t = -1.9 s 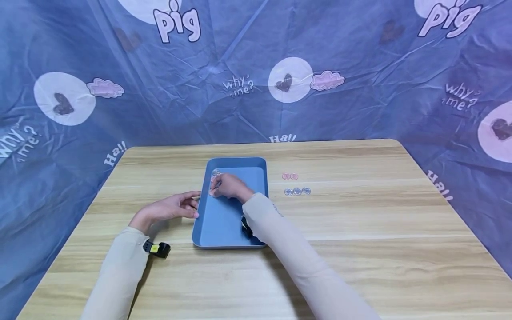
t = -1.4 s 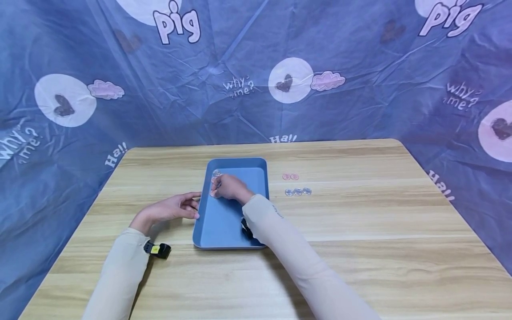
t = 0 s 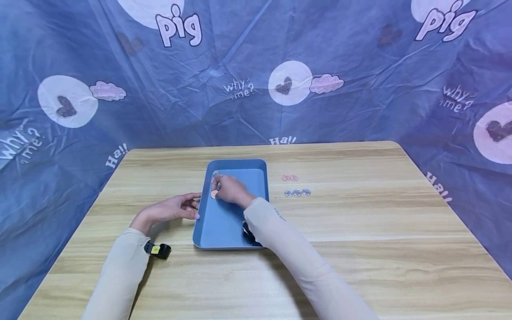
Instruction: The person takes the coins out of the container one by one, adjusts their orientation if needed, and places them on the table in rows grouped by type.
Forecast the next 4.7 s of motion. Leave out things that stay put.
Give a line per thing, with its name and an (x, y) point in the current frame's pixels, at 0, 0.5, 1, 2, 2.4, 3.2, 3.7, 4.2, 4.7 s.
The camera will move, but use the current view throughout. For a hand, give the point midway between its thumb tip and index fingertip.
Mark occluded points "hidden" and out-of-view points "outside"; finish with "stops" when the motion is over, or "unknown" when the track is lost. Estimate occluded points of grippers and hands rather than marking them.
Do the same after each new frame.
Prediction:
pink coin: (214, 194) (211, 188) (206, 175) (245, 156) (261, 152) (301, 157) (306, 166) (304, 175) (303, 177)
right hand: (217, 195) (214, 188) (207, 174) (248, 155) (266, 151) (307, 157) (313, 167) (309, 175) (308, 178)

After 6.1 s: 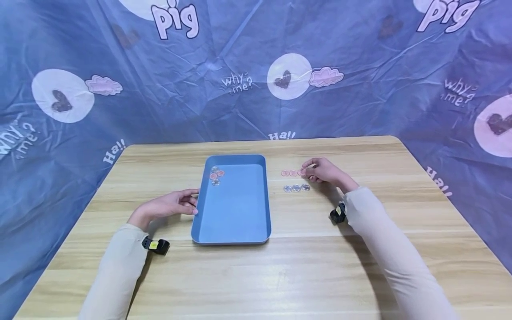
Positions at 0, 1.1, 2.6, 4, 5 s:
right hand: (309, 170) (263, 140) (224, 169) (221, 181) (221, 184)

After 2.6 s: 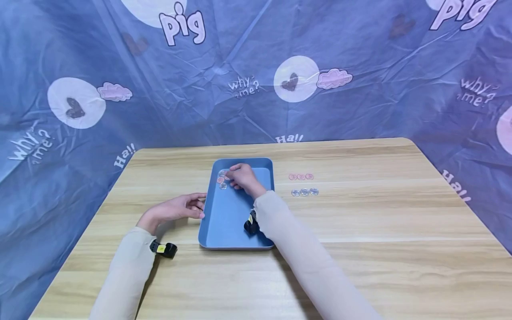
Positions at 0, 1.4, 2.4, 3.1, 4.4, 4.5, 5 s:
right hand: (231, 173) (227, 185) (228, 187) (230, 191) (222, 188) (221, 185) (221, 177)

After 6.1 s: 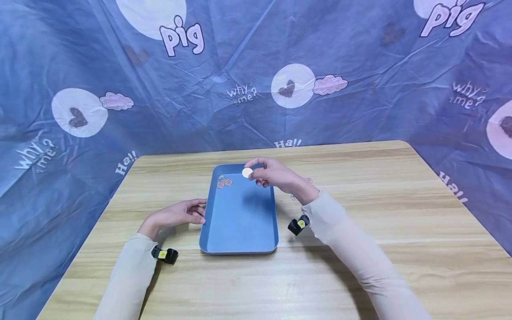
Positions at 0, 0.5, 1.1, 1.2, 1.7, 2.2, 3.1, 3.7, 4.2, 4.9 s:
silver coin: (247, 172) (269, 173) (295, 178) (301, 180) (314, 185) (323, 189) (321, 194) stops
right hand: (252, 173) (274, 173) (303, 179) (307, 181) (322, 187) (329, 191) (327, 196) (328, 196) (332, 188) (330, 156)

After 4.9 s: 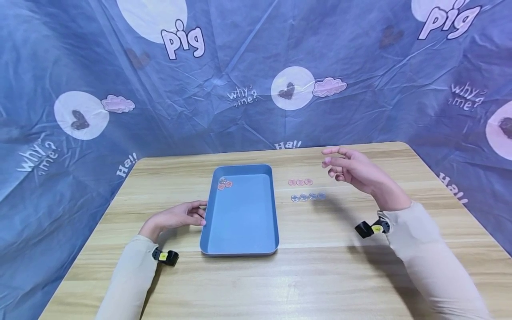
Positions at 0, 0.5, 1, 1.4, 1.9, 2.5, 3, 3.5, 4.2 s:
right hand: (329, 157) (293, 145) (258, 148) (242, 153) (236, 171) (235, 179) (233, 182) (232, 184) (234, 187)

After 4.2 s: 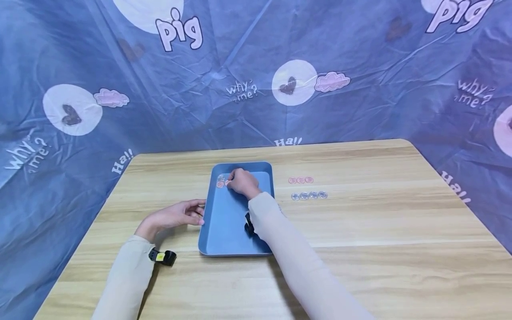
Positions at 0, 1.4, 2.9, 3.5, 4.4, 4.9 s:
pink coin: (227, 182) (226, 175) (268, 162) (309, 164) (318, 176) (318, 179)
right hand: (233, 185) (227, 173) (274, 162) (315, 164) (326, 176) (323, 179)

